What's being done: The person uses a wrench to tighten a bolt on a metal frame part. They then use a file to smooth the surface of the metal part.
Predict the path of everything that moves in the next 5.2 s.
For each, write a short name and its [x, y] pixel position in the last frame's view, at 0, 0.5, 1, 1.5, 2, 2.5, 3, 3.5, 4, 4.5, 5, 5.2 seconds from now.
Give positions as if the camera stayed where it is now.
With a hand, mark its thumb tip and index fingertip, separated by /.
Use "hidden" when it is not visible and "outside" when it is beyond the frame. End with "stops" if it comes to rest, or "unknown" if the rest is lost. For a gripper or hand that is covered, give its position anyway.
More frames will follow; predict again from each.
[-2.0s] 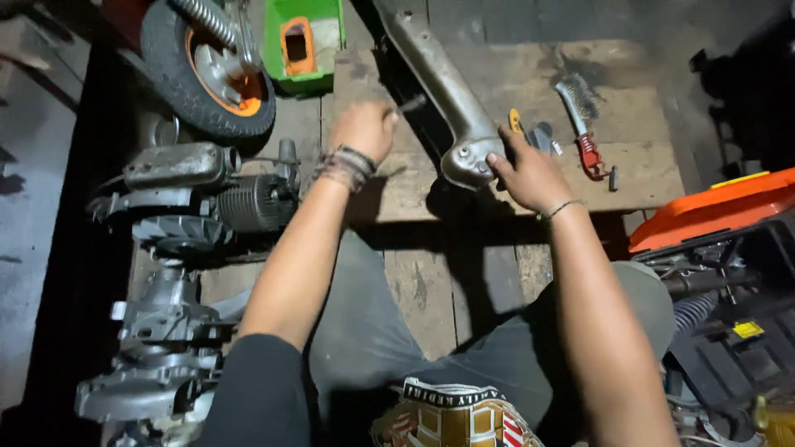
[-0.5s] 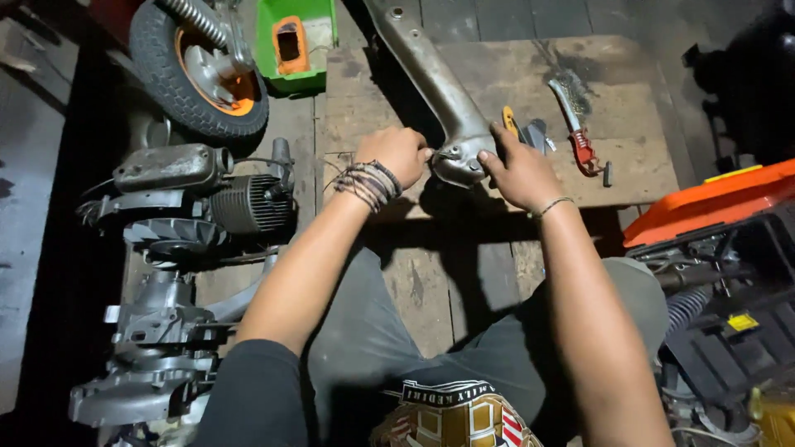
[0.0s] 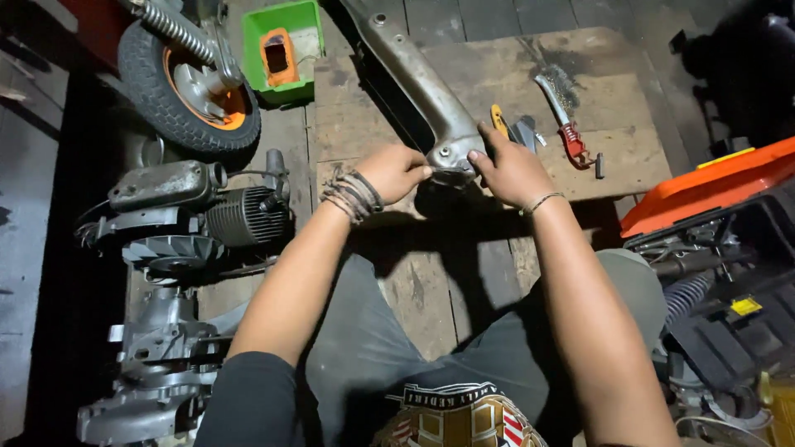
thin dark abrasive strip: [445, 173] [388, 114] [444, 113] [486, 79] [467, 137] [469, 134] [468, 145] [478, 132] [470, 143] [468, 142] [470, 136] [463, 142]
left hand: [428, 172]/[427, 174] [377, 128]/[373, 135] [427, 134]/[433, 133] [423, 131]/[428, 131] [429, 161]/[427, 151] [434, 168]/[429, 152] stops
right hand: [472, 154]/[480, 128] [477, 152]/[480, 127] [444, 156]/[432, 135] [489, 75]/[484, 73] [475, 134]/[475, 129] [475, 132]/[473, 129] [477, 139]/[473, 138] [492, 122]/[487, 116] [478, 136]/[475, 131] [483, 133]/[476, 128] [488, 126]/[486, 121] [474, 138]/[474, 133]

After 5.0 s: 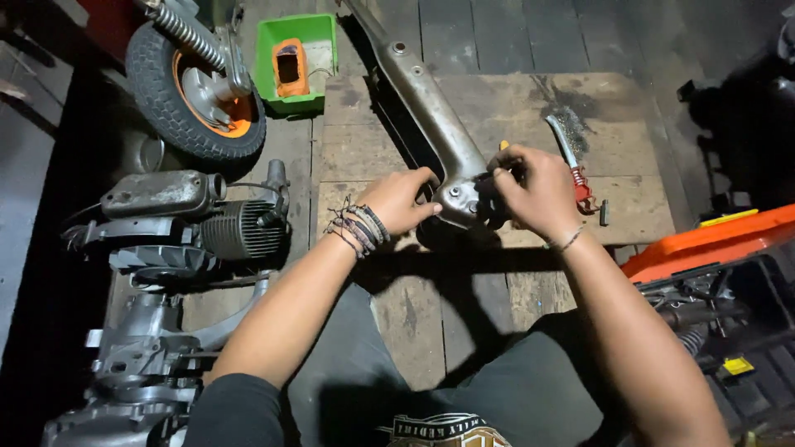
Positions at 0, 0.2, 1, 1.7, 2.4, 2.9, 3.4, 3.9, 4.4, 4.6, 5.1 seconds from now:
thin dark abrasive strip: [479, 179] [472, 184] [488, 185] [470, 191] [471, 191] [473, 189] [469, 190] [485, 173] [480, 167] [499, 151] [455, 149]
left hand: [436, 209]/[431, 188] [436, 209]/[432, 189] [438, 213]/[432, 192] [434, 214]/[432, 191] [434, 216]/[431, 194] [435, 214]/[430, 195] [434, 215]/[428, 195] [434, 214]/[431, 191] [435, 210]/[433, 189] [435, 208]/[433, 187] [447, 165]/[456, 157]
right hand: [499, 171]/[496, 166] [484, 182]/[484, 177] [490, 182]/[490, 171] [479, 193]/[474, 186] [482, 196]/[482, 186] [479, 191]/[479, 184] [473, 200]/[471, 192] [490, 168]/[491, 159] [487, 168]/[491, 161] [509, 155]/[509, 146] [460, 182]/[454, 164]

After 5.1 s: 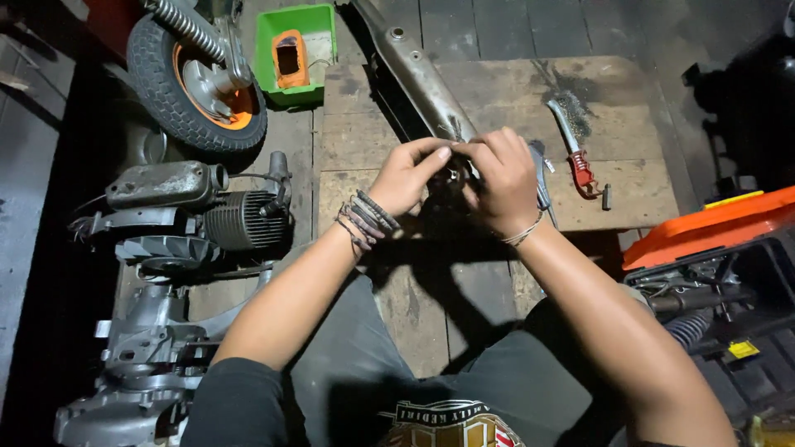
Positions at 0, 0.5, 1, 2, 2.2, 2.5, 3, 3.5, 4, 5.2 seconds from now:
thin dark abrasive strip: [455, 132] [438, 123] [456, 163] [449, 160] [431, 155] [440, 157] [442, 160] [431, 168] [438, 159] [446, 160]
left hand: [447, 148]/[456, 141] [429, 140]/[433, 129] [430, 169]/[434, 158] [433, 163]/[429, 149] [417, 155]/[416, 150] [425, 158]/[428, 161] [432, 169]/[430, 158] [424, 166]/[415, 165] [424, 161]/[421, 161] [435, 160]/[433, 158]
right hand: [460, 164]/[454, 146] [439, 181]/[429, 153] [493, 159]/[493, 150] [488, 165]/[489, 155] stops

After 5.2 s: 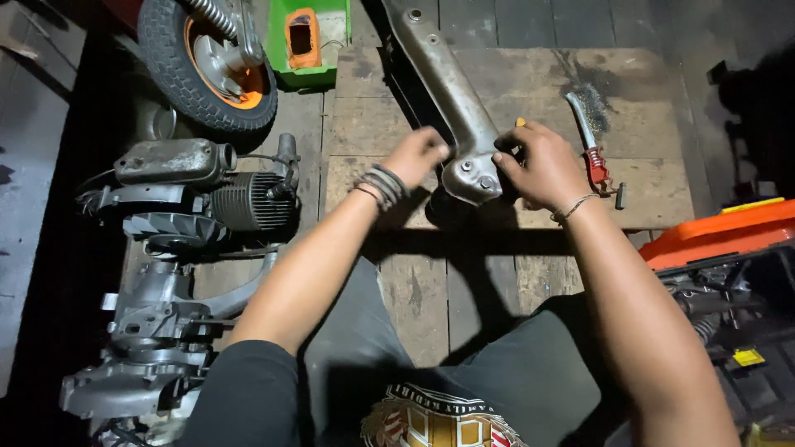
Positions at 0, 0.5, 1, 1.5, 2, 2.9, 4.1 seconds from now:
thin dark abrasive strip: [457, 150] [455, 157] [433, 173] [442, 136] [461, 150] [431, 143] [434, 119]
left hand: [446, 149]/[444, 148] [447, 158]/[440, 160] [424, 166]/[418, 166] [432, 137]/[422, 135] [450, 148]/[443, 150] [419, 144]/[415, 136] [422, 128]/[423, 124]
right hand: [500, 159]/[503, 149] [500, 158]/[503, 148] [500, 159]/[503, 148] [498, 158]/[503, 147] [497, 154]/[502, 145] [499, 155]/[503, 145] [513, 146]/[509, 137]

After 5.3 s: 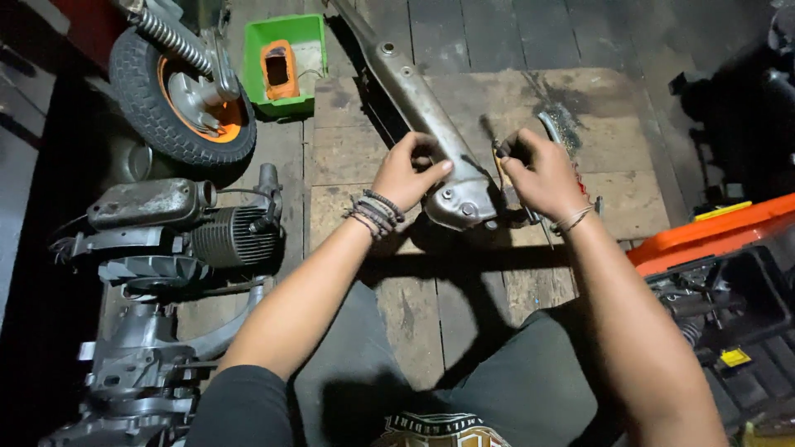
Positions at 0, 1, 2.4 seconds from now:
thin dark abrasive strip: [491, 137] [498, 186] hidden
left hand: [451, 167]/[434, 143] [437, 199]/[430, 186] [450, 168]/[451, 148]
right hand: [504, 160]/[504, 155] [508, 195]/[509, 185] [516, 181]/[531, 183]

